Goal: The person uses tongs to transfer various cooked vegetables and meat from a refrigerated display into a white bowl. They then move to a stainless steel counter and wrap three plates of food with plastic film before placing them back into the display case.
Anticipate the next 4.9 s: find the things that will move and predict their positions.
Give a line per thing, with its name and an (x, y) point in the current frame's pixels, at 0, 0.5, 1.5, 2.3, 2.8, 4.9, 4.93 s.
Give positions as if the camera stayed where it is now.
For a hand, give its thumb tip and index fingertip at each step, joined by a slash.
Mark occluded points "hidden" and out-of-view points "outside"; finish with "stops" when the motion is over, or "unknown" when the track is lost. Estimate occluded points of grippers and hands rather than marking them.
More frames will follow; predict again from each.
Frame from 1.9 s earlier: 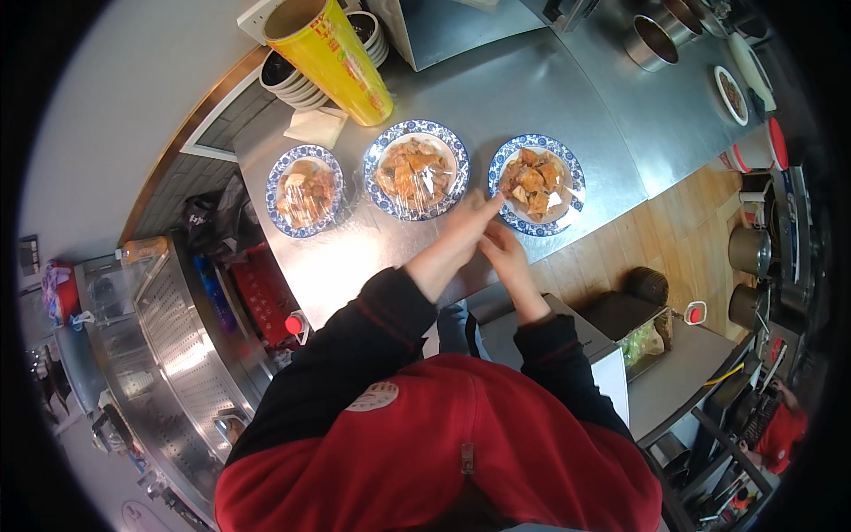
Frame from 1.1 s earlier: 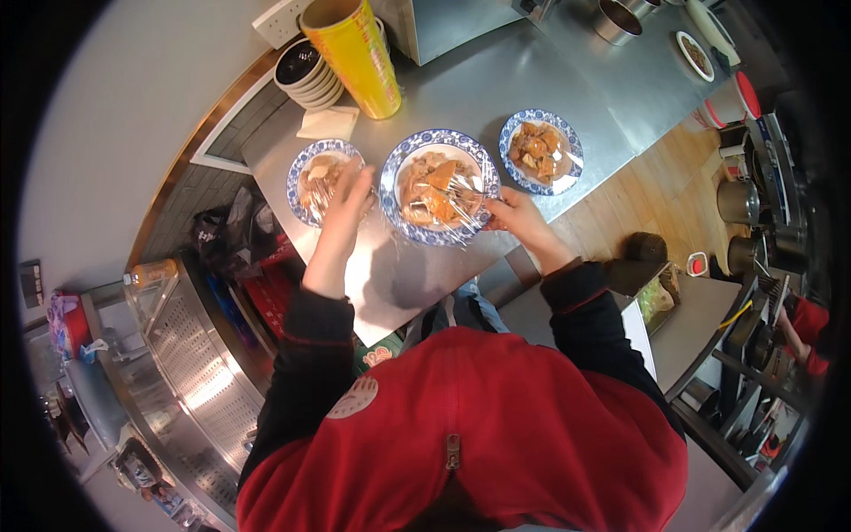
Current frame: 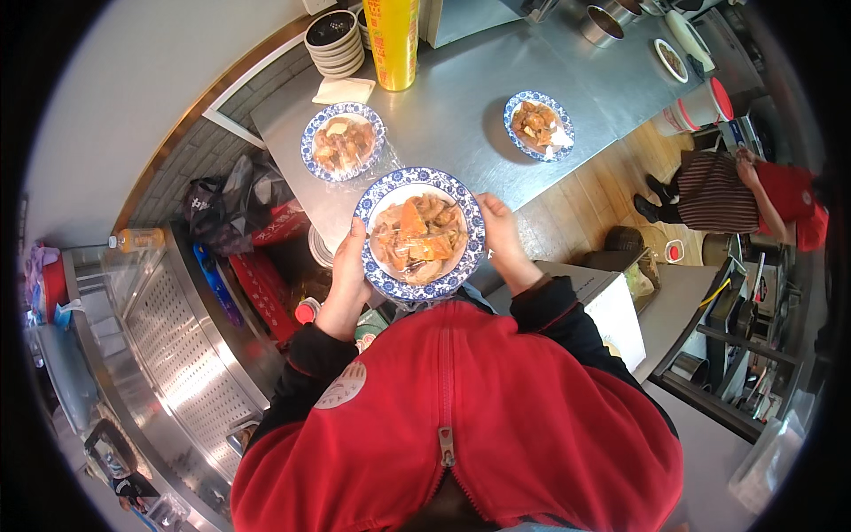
blue-patterned plate of meat with orange slices: (419, 234) (410, 209) (417, 210) (435, 208) (440, 185) (448, 160) (448, 160)
blue-patterned plate of meat with pale slices: (343, 141) (343, 141) (343, 141) (343, 141) (343, 141) (345, 223) (346, 225)
left hand: (355, 217)/(377, 213) (345, 206)/(370, 195) (350, 201)/(377, 189) (368, 208)/(397, 192) (379, 187)/(403, 171) (290, 224)/(317, 216) (292, 229)/(319, 220)
right hand: (473, 194)/(467, 203) (487, 180)/(465, 178) (511, 182)/(500, 190) (471, 185)/(452, 179) (521, 167)/(504, 156) (395, 191)/(396, 202) (399, 189)/(400, 201)

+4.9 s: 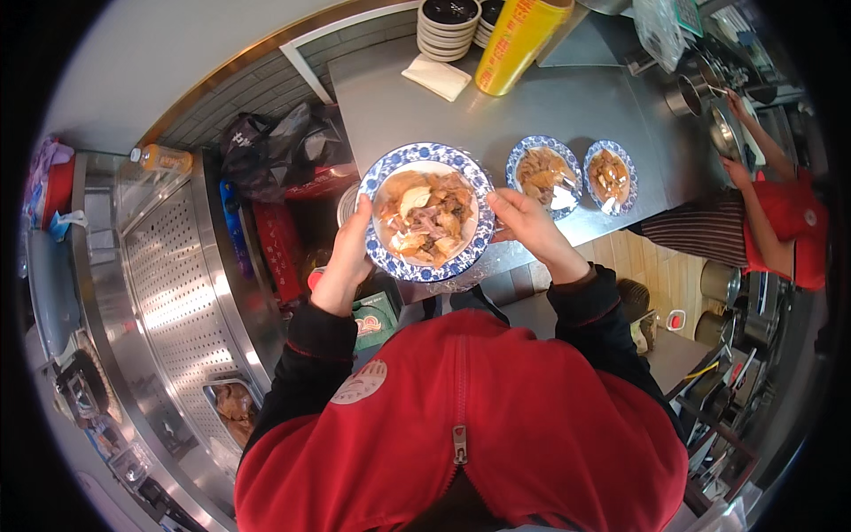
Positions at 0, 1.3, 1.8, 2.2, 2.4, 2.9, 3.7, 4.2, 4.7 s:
blue-patterned plate of meat with pale slices: (427, 211) (383, 244) (357, 284) (379, 401) (387, 441) (373, 501) outside outside outside
left hand: (360, 195)/(387, 194) (318, 239)/(349, 225) (301, 310)/(323, 281) (341, 419)/(350, 383) (360, 452)/(362, 419) (371, 507)/(361, 485) outside outside outside
right hand: (492, 194)/(483, 204) (472, 199)/(474, 207) (405, 234)/(387, 233) (347, 323)/(346, 315) (336, 391)/(340, 380) (306, 473)/(306, 468) outside outside outside

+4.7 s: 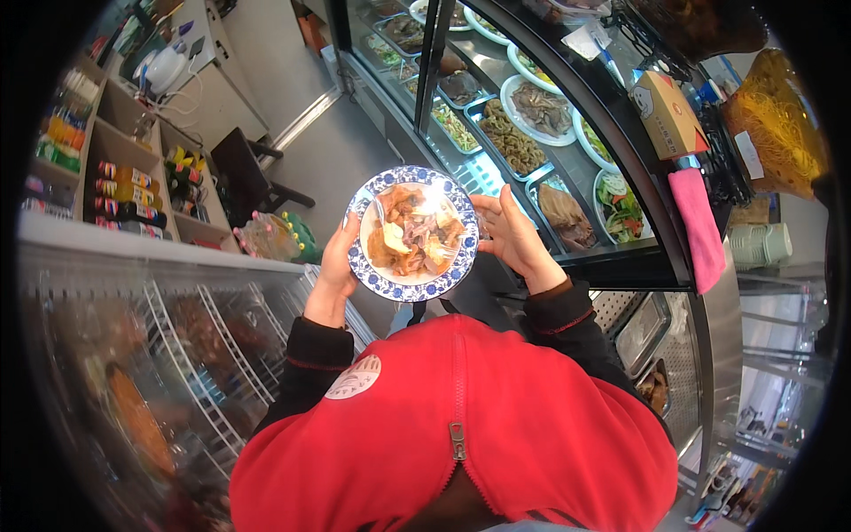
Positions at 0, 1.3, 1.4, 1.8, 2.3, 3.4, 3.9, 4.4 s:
blue-patterned plate of meat with pale slices: (411, 233) (425, 197) (421, 195) (406, 188) (372, 179) (397, 160) (367, 141) (359, 130)
black-framed sliding glass door: (521, 153) (521, 153) (521, 153) (521, 153) (520, 158) (469, 92) (431, 55) (436, 53)
left hand: (351, 212)/(374, 203) (370, 198)/(388, 186) (368, 201)/(384, 189) (352, 202)/(369, 188) (320, 186)/(340, 175) (350, 164)/(366, 159) (323, 147)/(339, 144) (319, 135)/(335, 133)
right hand: (498, 185)/(457, 204) (472, 199)/(467, 189) (504, 187)/(483, 180) (494, 179)/(460, 172) (539, 232)/(539, 239) (495, 136)/(502, 128) (456, 83)/(463, 75) (502, 81)/(503, 82)

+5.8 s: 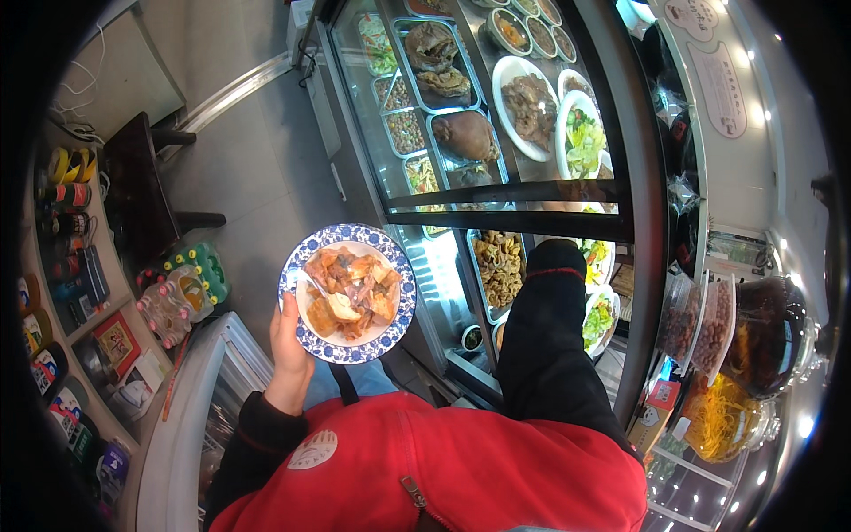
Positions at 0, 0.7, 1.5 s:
blue-patterned plate of meat with pale slices: hidden (361, 291) (345, 364)
white plate of green salad with broccoli: (581, 140) (591, 173) (489, 328)
right hand: (577, 176)/(570, 164) (603, 218)/(597, 210) (508, 367)/(501, 352)

